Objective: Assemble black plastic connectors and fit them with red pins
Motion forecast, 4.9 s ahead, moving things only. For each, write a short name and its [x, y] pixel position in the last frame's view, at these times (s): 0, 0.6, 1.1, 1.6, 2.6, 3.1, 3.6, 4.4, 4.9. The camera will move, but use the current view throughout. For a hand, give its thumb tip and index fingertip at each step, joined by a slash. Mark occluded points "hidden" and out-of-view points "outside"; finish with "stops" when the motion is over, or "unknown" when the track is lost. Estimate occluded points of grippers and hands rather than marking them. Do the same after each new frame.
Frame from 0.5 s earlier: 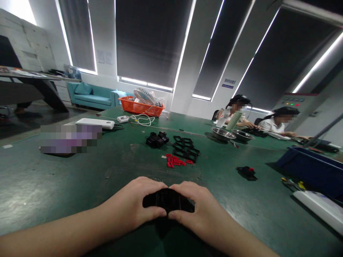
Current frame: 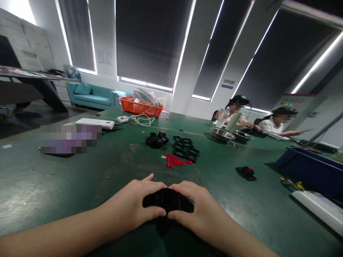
left hand: [163, 212]/[171, 196] [164, 213]/[172, 197] [164, 215]/[170, 200] [155, 212]/[167, 185] [155, 210]/[166, 190] [154, 211]/[163, 193] [159, 211]/[165, 193] stops
right hand: [171, 216]/[166, 200] [168, 217]/[162, 199] [167, 217]/[163, 200] [166, 218]/[162, 196] [166, 217]/[161, 194] [166, 218]/[161, 193] [166, 217]/[162, 191] stops

